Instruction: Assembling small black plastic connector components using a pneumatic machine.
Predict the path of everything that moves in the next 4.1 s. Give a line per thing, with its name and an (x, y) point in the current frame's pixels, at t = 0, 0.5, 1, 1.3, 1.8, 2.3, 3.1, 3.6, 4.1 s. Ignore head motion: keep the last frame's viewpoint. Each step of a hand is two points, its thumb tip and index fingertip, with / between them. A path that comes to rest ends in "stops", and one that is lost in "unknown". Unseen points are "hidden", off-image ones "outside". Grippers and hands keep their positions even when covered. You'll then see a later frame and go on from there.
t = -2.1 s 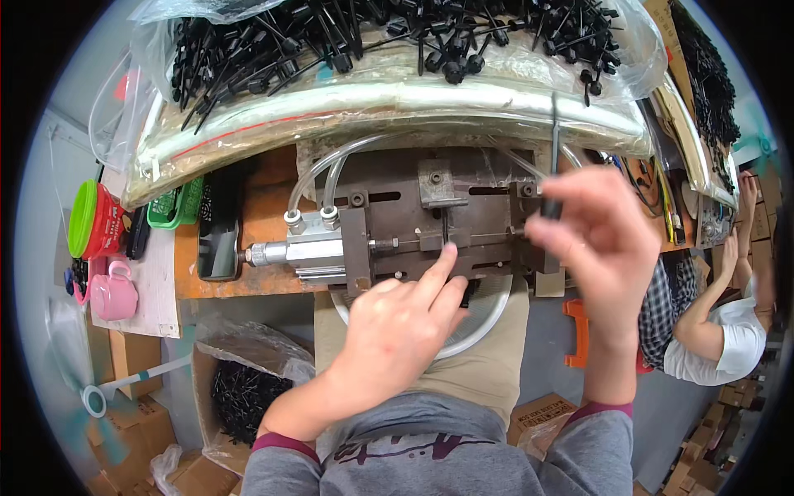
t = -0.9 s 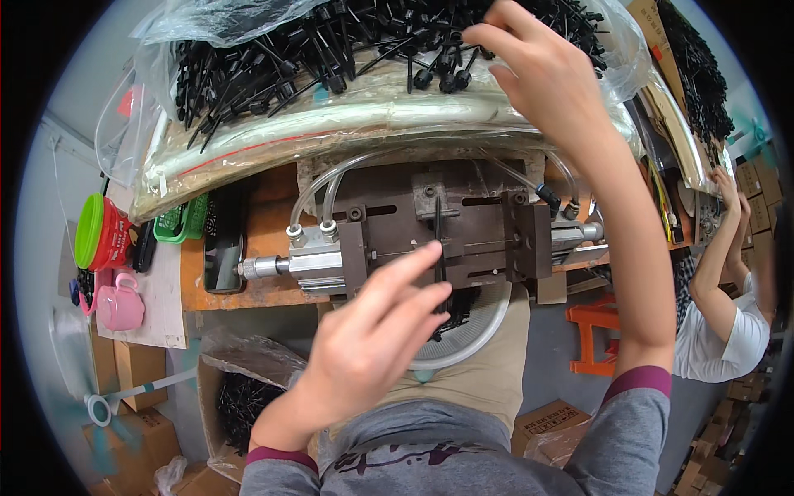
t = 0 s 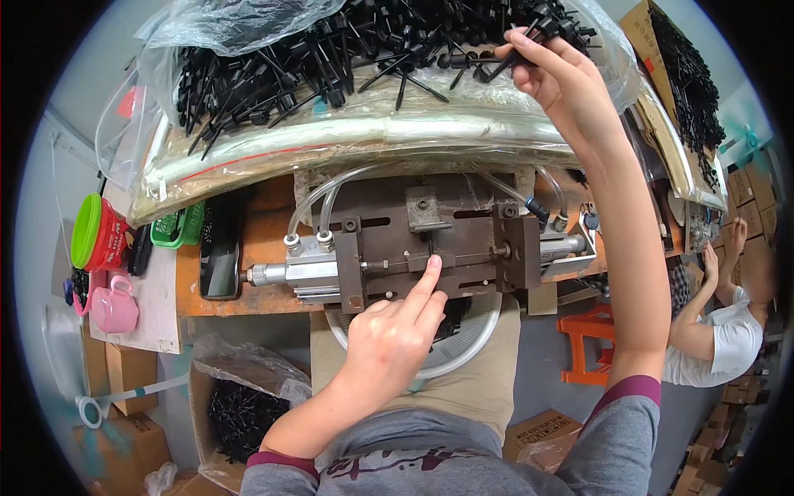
black plastic connector pin: (515, 52) (464, 256) (433, 263) (432, 253) hidden hidden hidden hidden hidden
black plastic connector pin: (531, 37) (521, 154) (486, 98) (495, 99) (448, 295) (418, 261) (425, 254) hidden hidden
black plastic connector pin: hidden (518, 136) (500, 175) (489, 197) (473, 229) (517, 243) (489, 265) (433, 267) (427, 254)
black plastic connector pin: hidden (537, 141) (478, 100) (503, 119) (499, 118) (499, 118) (499, 118) (499, 118) (484, 138)
left hand: (438, 322)/(437, 300) (438, 308)/(449, 254) (437, 331)/(437, 313) (438, 319)/(433, 302) (450, 338)/(444, 288) (424, 325)/(419, 309) (433, 314)/(429, 297) (465, 174)/(481, 129) (473, 186)/(481, 153)
right hand: (523, 41)/(507, 38) (524, 150)/(496, 156) (502, 100)/(490, 82) (513, 96)/(503, 84) (464, 287)/(454, 253) (482, 306)/(503, 258) (469, 317)/(482, 297) (442, 323)/(444, 307) (437, 315)/(436, 302)

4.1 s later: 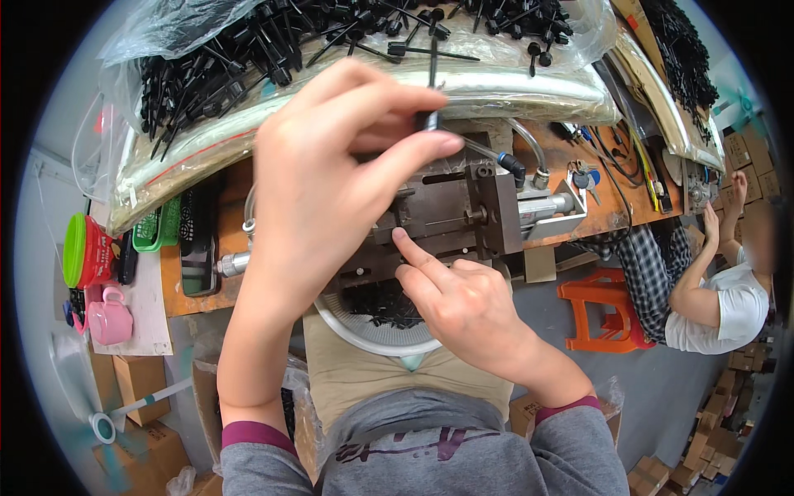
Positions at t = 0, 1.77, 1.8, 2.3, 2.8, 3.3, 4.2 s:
black plastic connector pin: (426, 52) (426, 52) (426, 52) (426, 52) (426, 52) (426, 52) (467, 65)
black plastic connector pin: hidden hidden hidden (412, 265) (420, 255) (403, 233) hidden
black plastic connector pin: hidden hidden hidden (423, 316) (346, 298) (350, 266) (404, 230)
left hand: (427, 144)/(431, 106) (340, 45)/(326, 43) (340, 44)/(327, 44) (386, 295)/(406, 252) (384, 341)/(356, 274) (372, 325)/(369, 282) (405, 291)/(408, 273)
right hand: (416, 289)/(411, 276) (417, 289)/(416, 280) (416, 289)/(417, 280) (439, 322)/(438, 276) (427, 304)/(422, 280) (423, 294)/(414, 274) (503, 86)/(471, 59)

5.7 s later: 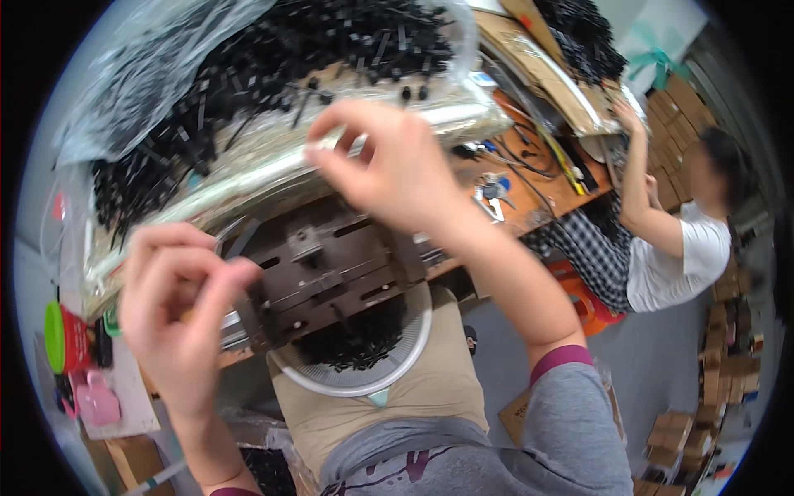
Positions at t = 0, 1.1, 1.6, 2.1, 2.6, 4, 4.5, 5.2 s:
black plastic connector pin: hidden (325, 240) (325, 291) (329, 277) hidden hidden hidden hidden
black plastic connector pin: hidden (287, 122) (287, 122) (353, 151) (350, 282) hidden hidden hidden
black plastic connector pin: hidden hidden hidden hidden hidden hidden (307, 123) (257, 306)
black plastic connector pin: hidden hidden hidden hidden hidden hidden (313, 113) (380, 293)
left hand: (238, 271)/(219, 265) (350, 318)/(317, 294) (349, 350)/(340, 329) (356, 334)/(343, 317) (255, 111)/(258, 106) (349, 354)/(345, 331) (352, 336)/(342, 316) (268, 339)/(252, 300)
right hand: (314, 156)/(321, 141) (319, 249)/(304, 246) (308, 112)/(302, 98) (338, 125)/(335, 116) (381, 328)/(363, 292) (282, 97)/(287, 70) (326, 141)/(322, 129) (424, 329)/(401, 304)

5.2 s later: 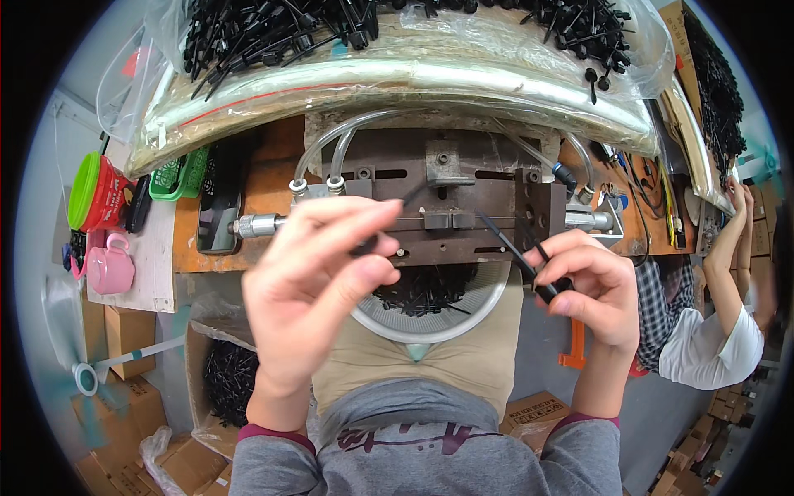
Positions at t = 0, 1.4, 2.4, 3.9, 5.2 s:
black plastic connector pin: (519, 258) (448, 229) hidden hidden hidden
black plastic connector pin: (546, 258) (526, 235) (393, 227) (438, 222) hidden
left hand: (384, 262)/(388, 209) (440, 297)/(450, 266) (412, 297)/(402, 267) (441, 294)/(439, 274) (457, 321)/(467, 274)
right hand: (545, 313)/(537, 279) (517, 284)/(511, 254) outside (497, 38)/outside (530, 206)/(501, 200)

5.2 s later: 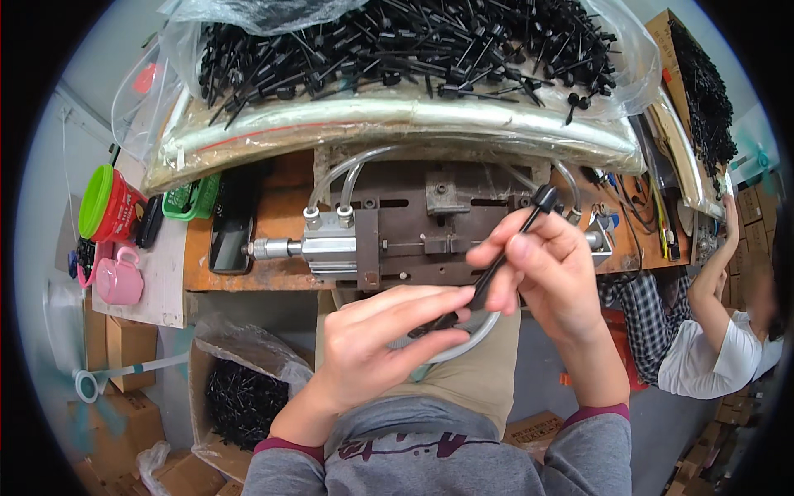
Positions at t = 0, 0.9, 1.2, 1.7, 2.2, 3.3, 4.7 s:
black plastic connector pin: (444, 320) (449, 239) hidden hidden hidden hidden hidden
black plastic connector pin: (519, 233) (507, 255) (452, 253) (451, 245) hidden hidden hidden
black plastic connector pin: hidden hidden hidden (450, 111) (435, 247) hidden hidden
black plastic connector pin: hidden hidden hidden hidden hidden (525, 162) (447, 251)
black plastic connector pin: hidden hidden hidden hidden hidden (533, 165) (477, 301)
black plastic connector pin: hidden hidden hidden hidden hidden (543, 166) (512, 284)
black plastic connector pin: hidden hidden hidden hidden hidden (557, 173) (530, 257)
left hand: (455, 335)/(463, 292) (456, 288)/(458, 263) (458, 119)/(456, 100) (456, 125)/(448, 113) (440, 318)/(445, 292) (484, 302)/(484, 266) (453, 334)/(464, 286)
right hand: (518, 230)/(492, 226) (497, 300)/(508, 272) (460, 310)/(461, 294) (466, 279)/(469, 255) (512, 78)/(497, 55) (535, 162)/(525, 145) (547, 239)/(528, 260)

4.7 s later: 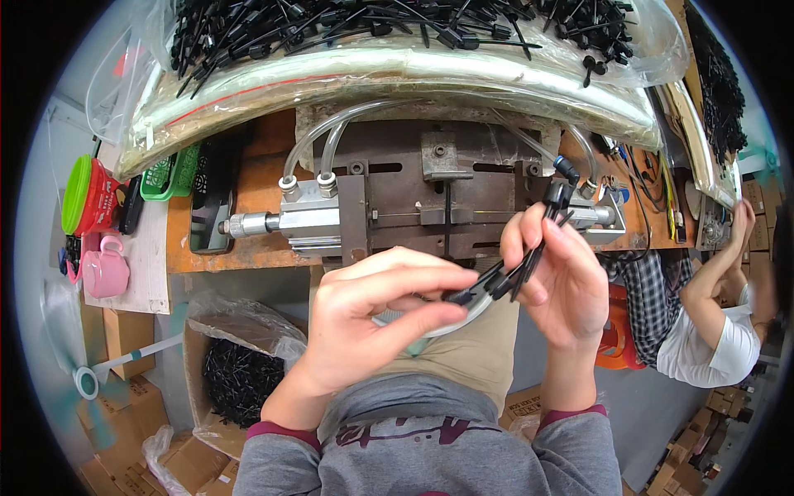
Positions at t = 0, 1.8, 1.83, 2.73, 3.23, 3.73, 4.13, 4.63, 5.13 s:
black plastic connector pin: (481, 283) (448, 224) (448, 224) hidden hidden hidden hidden hidden hidden
black plastic connector pin: (521, 263) (508, 256) (499, 263) (448, 215) hidden hidden hidden hidden hidden
black plastic connector pin: (542, 233) (520, 279) (511, 286) (557, 231) (448, 216) hidden hidden hidden hidden
black plastic connector pin: hidden hidden hidden hidden hidden (448, 124) (446, 217) (448, 214) hidden
black plastic connector pin: hidden hidden hidden hidden (493, 42) (493, 42) (495, 48) (529, 152) (447, 216)
left hand: (453, 319)/(466, 265) (457, 294)/(463, 265) (466, 300)/(472, 268) (446, 280)/(451, 254) (457, 37)/(432, 16) (448, 204)/(446, 152) (449, 286)/(445, 267) (469, 284)/(462, 249) outside
right hand: (561, 213)/(540, 237) (505, 264)/(504, 228) (497, 269)/(497, 233) (528, 287)/(562, 230) (457, 284)/(455, 264) (480, 202)/(493, 163) (456, 50)/(494, 43) (498, 208)/(535, 182) (434, 286)/(457, 271)

